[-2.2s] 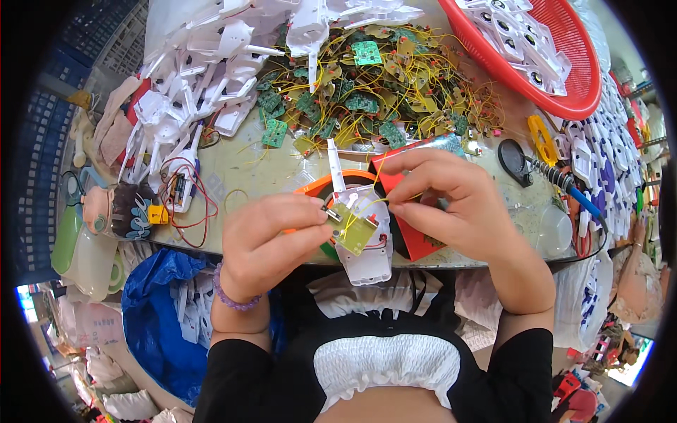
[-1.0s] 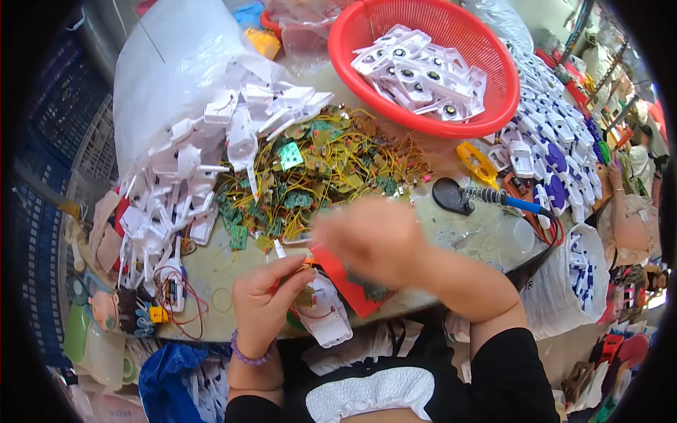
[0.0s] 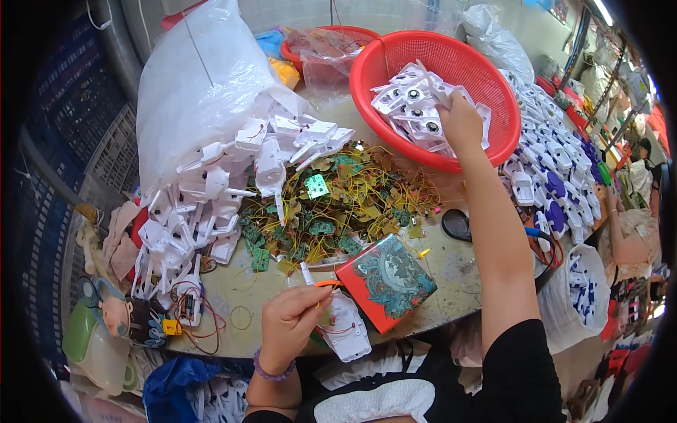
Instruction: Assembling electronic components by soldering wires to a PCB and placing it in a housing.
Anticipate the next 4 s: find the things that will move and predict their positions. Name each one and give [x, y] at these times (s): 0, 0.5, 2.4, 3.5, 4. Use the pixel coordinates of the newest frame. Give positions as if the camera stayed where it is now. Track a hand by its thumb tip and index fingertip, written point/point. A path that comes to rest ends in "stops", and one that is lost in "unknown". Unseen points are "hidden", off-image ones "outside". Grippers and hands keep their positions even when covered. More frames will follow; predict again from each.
white housing shell with speaker: [442, 97] [385, 263] [378, 276] stops
blue-handled soldering iron: [534, 233] [534, 233] [585, 260] [457, 316] [476, 279]
left hand: [326, 302]/[327, 289] [332, 300]/[330, 291] [378, 304]/[375, 302] stops
right hand: [443, 107]/[450, 105] [413, 258]/[396, 256] [609, 266]/[602, 265] [509, 337]/[497, 318] [517, 313]/[513, 295]

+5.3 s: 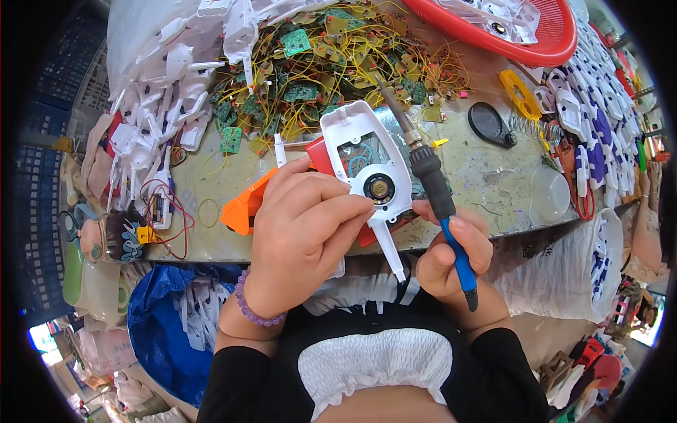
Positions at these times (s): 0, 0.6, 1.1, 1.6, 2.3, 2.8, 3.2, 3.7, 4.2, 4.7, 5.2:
small circuit board with yellow wires: hidden hidden hidden hidden hidden hidden hidden hidden [302, 202] [284, 216] [298, 189]
white housing shell with speaker: [368, 167] [368, 167] [367, 167] [369, 165] [369, 166] [367, 165] [370, 167] [369, 167] [357, 189] [274, 180] [280, 222]
blue-handled soldering iron: [432, 180] [431, 177] [425, 179] [451, 181] [472, 236] [463, 228] [509, 238] [612, 191] [558, 138] stops
left hand: [360, 216]/[361, 205] [338, 217]/[346, 199] [349, 216]/[349, 205] [362, 207]/[364, 203] [363, 207]/[365, 203] [362, 206]/[366, 204] [364, 207]/[367, 206] [359, 219]/[374, 205] [358, 291]/[366, 284] [161, 174]/[167, 147] [145, 169]/[163, 127]
right hand: [422, 260]/[449, 220] [425, 256]/[452, 217] [431, 261]/[450, 219] [476, 265]/[488, 224] [540, 316]/[526, 277] [543, 309]/[525, 271] [572, 308]/[557, 276] [634, 216]/[625, 210] [572, 134]/[575, 130] [570, 180]/[581, 170] [324, 193]/[294, 161]

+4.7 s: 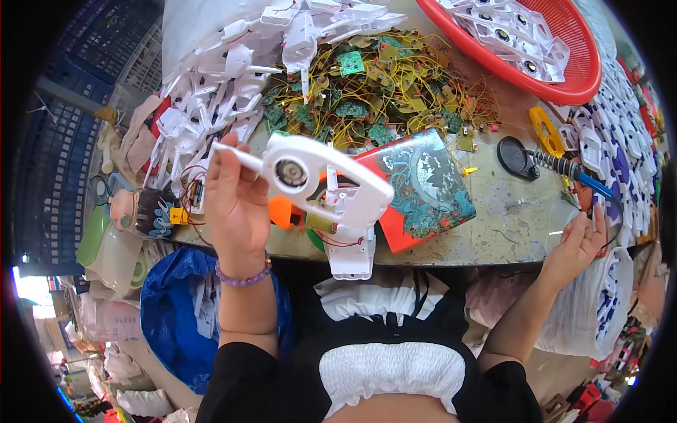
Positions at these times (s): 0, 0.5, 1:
small circuit board with yellow wires: [323, 219] [342, 195] [331, 194]
white housing shell with speaker: [320, 184] [324, 221] [317, 237]
left hand: [217, 159]/[225, 137] [209, 150]/[232, 117] [266, 157]/[273, 129]
right hand: [584, 214]/[595, 205] [367, 200]/[344, 169] [343, 205]/[344, 186]

